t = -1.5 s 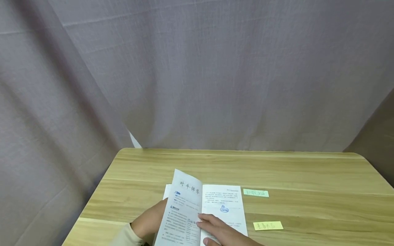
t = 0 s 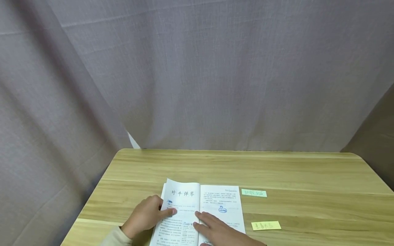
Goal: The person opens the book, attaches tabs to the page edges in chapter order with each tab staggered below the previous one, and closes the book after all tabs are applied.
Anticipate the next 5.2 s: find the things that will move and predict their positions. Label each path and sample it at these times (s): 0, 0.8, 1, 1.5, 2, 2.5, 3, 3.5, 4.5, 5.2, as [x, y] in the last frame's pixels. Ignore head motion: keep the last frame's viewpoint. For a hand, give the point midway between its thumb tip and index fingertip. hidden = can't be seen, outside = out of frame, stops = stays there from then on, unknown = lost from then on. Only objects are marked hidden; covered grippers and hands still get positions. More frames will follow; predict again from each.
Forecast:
left hand: [178, 214] [175, 215] [173, 215] [176, 210] [196, 220] stops
right hand: [202, 233] [203, 228] [202, 228] [203, 228] [204, 229] [205, 228] [220, 214] [232, 197] stops

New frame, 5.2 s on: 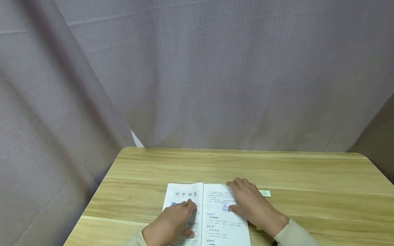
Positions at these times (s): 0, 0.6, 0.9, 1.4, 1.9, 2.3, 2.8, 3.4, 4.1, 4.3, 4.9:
left hand: [200, 221] [200, 220] [200, 220] [200, 219] [202, 215] [185, 196] [185, 202] [179, 213] [183, 210] [194, 211] [201, 215]
right hand: [233, 196] [235, 180] [235, 184] [223, 203] [208, 219] [207, 224] [204, 227] [203, 227] [207, 229] stops

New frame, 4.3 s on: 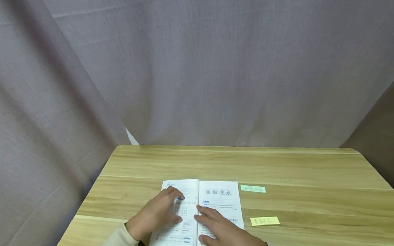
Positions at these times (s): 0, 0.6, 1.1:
left hand: [189, 208] [196, 212] [197, 212]
right hand: [202, 226] [203, 223] [210, 219]

